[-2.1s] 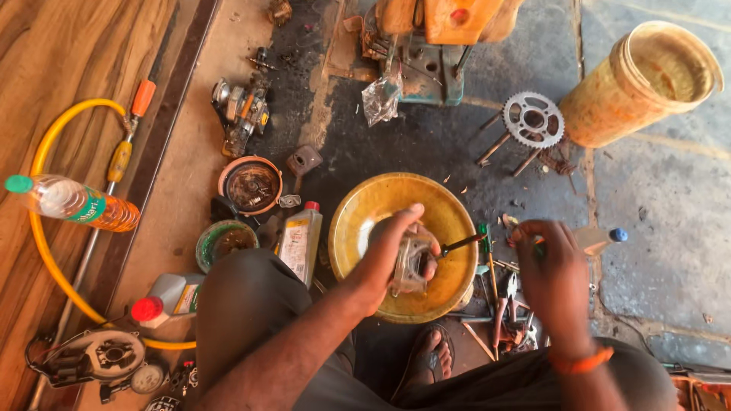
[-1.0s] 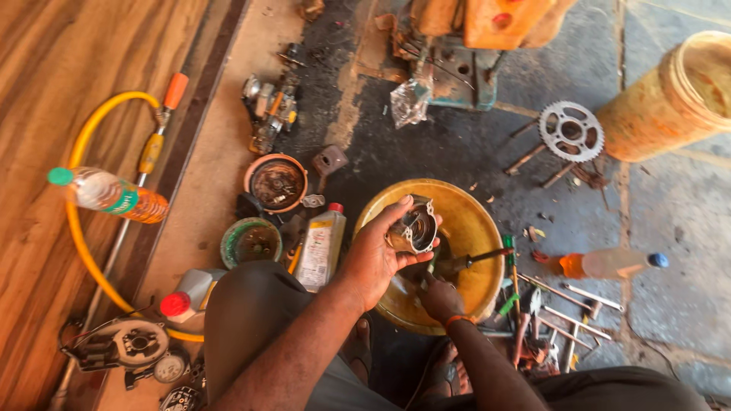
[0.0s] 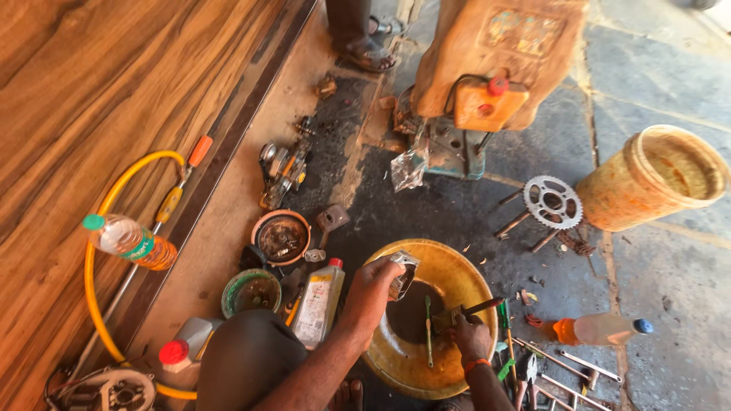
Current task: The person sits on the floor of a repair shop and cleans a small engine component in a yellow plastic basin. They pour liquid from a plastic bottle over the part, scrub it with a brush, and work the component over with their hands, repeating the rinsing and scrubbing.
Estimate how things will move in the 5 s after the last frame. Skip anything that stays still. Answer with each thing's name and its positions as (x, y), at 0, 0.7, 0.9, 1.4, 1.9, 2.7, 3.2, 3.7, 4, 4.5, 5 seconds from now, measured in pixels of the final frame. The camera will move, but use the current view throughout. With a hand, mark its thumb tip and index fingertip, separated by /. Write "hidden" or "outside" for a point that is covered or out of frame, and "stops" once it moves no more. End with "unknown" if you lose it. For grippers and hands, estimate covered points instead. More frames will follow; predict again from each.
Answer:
small metal engine cylinder: (400, 276) (435, 266) (429, 279) (437, 286) (440, 288) (445, 289) (445, 300) (443, 307) (443, 295) (434, 290) (431, 282)
dark-handled paintbrush: (463, 313) (513, 306) (504, 317) (448, 319) (439, 359) (465, 318) (429, 359) (440, 357) (468, 315) (463, 313) (448, 317)
left hand: (399, 266)/(409, 272) (428, 241)/(441, 256) (424, 253)/(435, 269) (432, 260)/(439, 281) (431, 270)/(445, 282) (442, 265)/(450, 274) (438, 272)/(438, 296) (438, 279)/(442, 302) (435, 275)/(449, 285) (430, 273)/(443, 277) (422, 266)/(440, 267)
right hand: (456, 308)/(456, 311) (502, 296)/(489, 271) (494, 290)/(482, 281) (461, 316)/(449, 293) (448, 328)/(439, 308) (441, 325)/(435, 310) (453, 343)/(444, 311) (440, 345)/(437, 328) (435, 330)/(435, 317) (439, 318)/(435, 311) (436, 312)/(438, 305)

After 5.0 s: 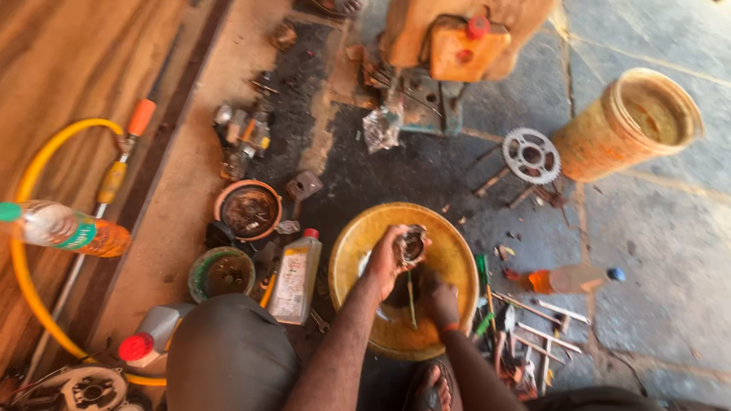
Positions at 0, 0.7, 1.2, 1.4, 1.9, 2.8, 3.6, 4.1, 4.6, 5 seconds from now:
small metal engine cylinder: (411, 245) (418, 252) (413, 256) (408, 259) (401, 264) (397, 251) (403, 257) (399, 262) (404, 262) (401, 278)
dark-handled paintbrush: (432, 285) (455, 273) (444, 269) (433, 276) (430, 274) (462, 269) (461, 278) (458, 276) (442, 281) (425, 281)
left hand: (401, 230)/(420, 230) (416, 235)/(428, 242) (409, 245)/(418, 246) (406, 244)/(411, 250) (395, 236)/(407, 244) (383, 226)/(409, 236) (396, 234)/(415, 245) (395, 236)/(404, 244) (398, 239)/(410, 244) (399, 253)/(412, 253)
right hand: (417, 274)/(419, 267) (433, 267)/(431, 252) (429, 268)/(424, 255) (429, 275)/(422, 257) (426, 271)/(421, 259) (442, 256)/(436, 257) (441, 272)/(437, 255) (440, 270)/(440, 257) (426, 274)/(425, 257) (420, 285)/(412, 265)

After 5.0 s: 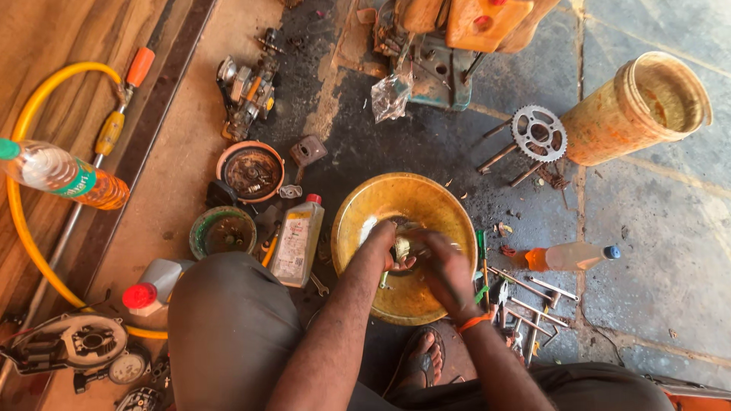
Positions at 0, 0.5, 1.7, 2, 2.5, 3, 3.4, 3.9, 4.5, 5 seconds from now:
small metal engine cylinder: (401, 249) (398, 253) (398, 252) (397, 254) (384, 236) (376, 229) (398, 226) (424, 250) (419, 245) (419, 245)
dark-handled paintbrush: (426, 251) (424, 231) (424, 235) (417, 250) (434, 237) stops
green toothbrush: (384, 279) (384, 279) (384, 279) (384, 279) (384, 279) (400, 242) (424, 255) (451, 251) (450, 257) (448, 251)
left hand: (400, 224)/(413, 226) (401, 225)/(413, 238) (400, 217)/(407, 225) (401, 220)/(406, 228) (378, 206)/(381, 224) (372, 201)/(377, 224) (398, 201)/(402, 224) (427, 217)/(433, 243) stops
right hand: (421, 254)/(415, 234) (417, 255)/(409, 235) (421, 247)/(413, 229) (415, 251)/(411, 236) (414, 245)/(411, 245) (374, 268)/(379, 262) (430, 255)/(421, 262) (454, 262)/(455, 261) stops

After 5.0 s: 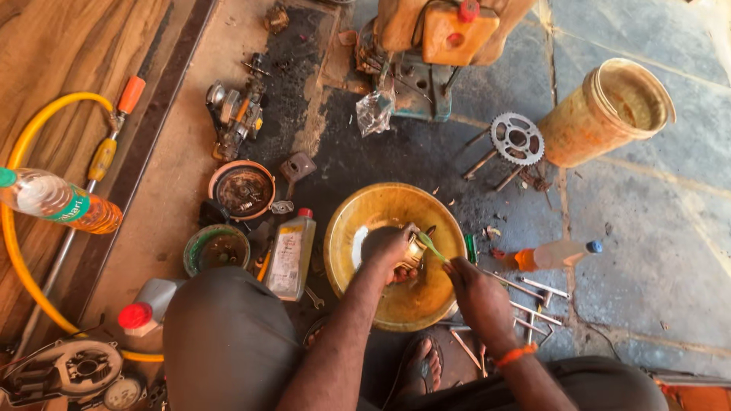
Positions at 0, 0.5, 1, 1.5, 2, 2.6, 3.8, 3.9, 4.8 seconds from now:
small metal engine cylinder: (411, 252) (410, 252) (395, 242) (396, 230) (420, 235) (413, 236) (414, 238) (422, 237) (406, 222)
green toothbrush: (435, 251) (437, 238) (404, 257) (414, 240) (421, 279) (435, 258) (429, 249) (441, 237) hidden
left hand: (418, 223)/(421, 250) (414, 225)/(416, 244) (396, 214)/(405, 233) (384, 204)/(403, 216) (404, 208)/(424, 225) (397, 212)/(414, 223) (407, 217)/(416, 226) (407, 214)/(419, 226) (386, 197)/(412, 206)
right hand: (445, 267)/(451, 267) (449, 265)/(453, 263) (396, 272)/(400, 262) (432, 260)/(429, 264) (433, 283)/(438, 284) (439, 275)/(444, 276) (434, 267)/(435, 269) (441, 259)/(441, 262) (393, 285)/(400, 287)

